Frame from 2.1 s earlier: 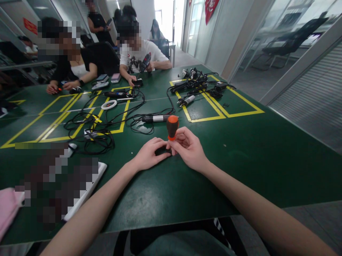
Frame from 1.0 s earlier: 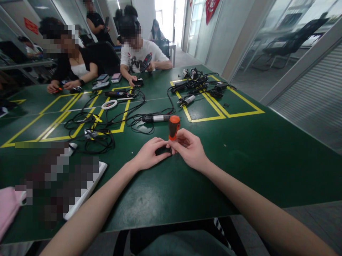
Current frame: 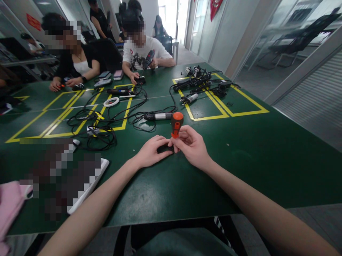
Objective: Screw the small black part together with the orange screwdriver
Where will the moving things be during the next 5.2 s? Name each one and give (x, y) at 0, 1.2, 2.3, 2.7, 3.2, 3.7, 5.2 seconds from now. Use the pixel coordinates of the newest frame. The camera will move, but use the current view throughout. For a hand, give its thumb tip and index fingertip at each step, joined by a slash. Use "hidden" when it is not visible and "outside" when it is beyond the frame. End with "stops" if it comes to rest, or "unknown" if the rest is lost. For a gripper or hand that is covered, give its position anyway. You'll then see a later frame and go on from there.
right hand: (169, 140)/(173, 137) (168, 143)/(174, 139) (169, 139)/(175, 136) (171, 137)/(169, 141) (174, 135)/(172, 136) (171, 139)/(171, 138) (169, 140)/(172, 139)

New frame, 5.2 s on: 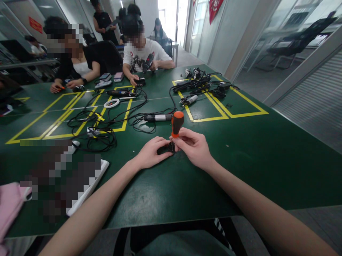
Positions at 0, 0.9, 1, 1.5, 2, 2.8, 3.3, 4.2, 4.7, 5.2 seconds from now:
orange and black screwdriver: (177, 127) (184, 123) (185, 122) (186, 125) (186, 125) (184, 124) stops
right hand: (169, 141)/(171, 140) (180, 132)/(174, 132) (182, 132)/(176, 128) (184, 131)/(178, 135) (183, 132)/(179, 128) (182, 132)/(176, 137) (179, 135)/(177, 131) (178, 137)/(178, 132) (178, 135)/(179, 132) (180, 133)/(178, 133)

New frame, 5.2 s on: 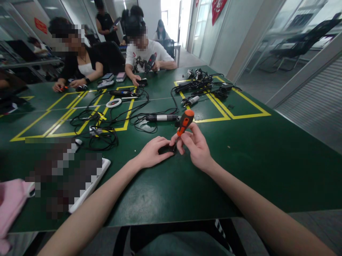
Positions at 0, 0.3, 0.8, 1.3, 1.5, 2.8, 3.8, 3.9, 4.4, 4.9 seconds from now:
right hand: (181, 133)/(179, 133) (179, 137)/(177, 131) (182, 132)/(178, 129) (176, 134)/(178, 103) (176, 137)/(169, 108) (171, 124)/(175, 125) (172, 124)/(168, 118) (174, 123)/(168, 116) (172, 123)/(171, 120) (172, 124)/(170, 118)

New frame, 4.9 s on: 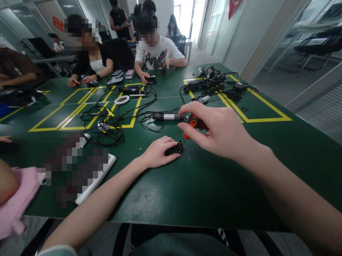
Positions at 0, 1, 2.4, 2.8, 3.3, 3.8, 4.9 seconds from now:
right hand: (180, 125)/(178, 118) (184, 130)/(175, 111) (182, 129)/(172, 107) (184, 136)/(181, 132) (171, 129)/(181, 131) (177, 136)/(186, 136) (178, 140)/(176, 138)

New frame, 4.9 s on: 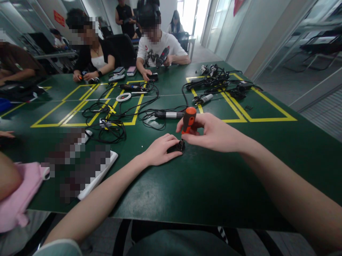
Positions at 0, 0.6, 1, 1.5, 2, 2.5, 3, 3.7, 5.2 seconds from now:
orange and black screwdriver: (188, 122) (186, 119) (187, 116) (209, 110) (194, 151) (184, 152) stops
small black part: (177, 146) (177, 146) (177, 145) (177, 144) (177, 142) (177, 143) (179, 141) (180, 141) (190, 125)
left hand: (182, 154)/(181, 149) (182, 153)/(181, 148) (182, 152)/(179, 149) (181, 150)/(181, 144) (178, 146)/(183, 133) (177, 144)/(182, 131) (169, 140)/(173, 139) (165, 141)/(164, 141) (160, 139)/(163, 138)
right hand: (181, 138)/(178, 136) (178, 135)/(177, 136) (180, 135)/(179, 133) (180, 120)/(187, 128) (196, 142)/(190, 141) (184, 145)/(179, 137) (178, 146)/(175, 140) (178, 147)/(175, 141) (187, 133)/(187, 127)

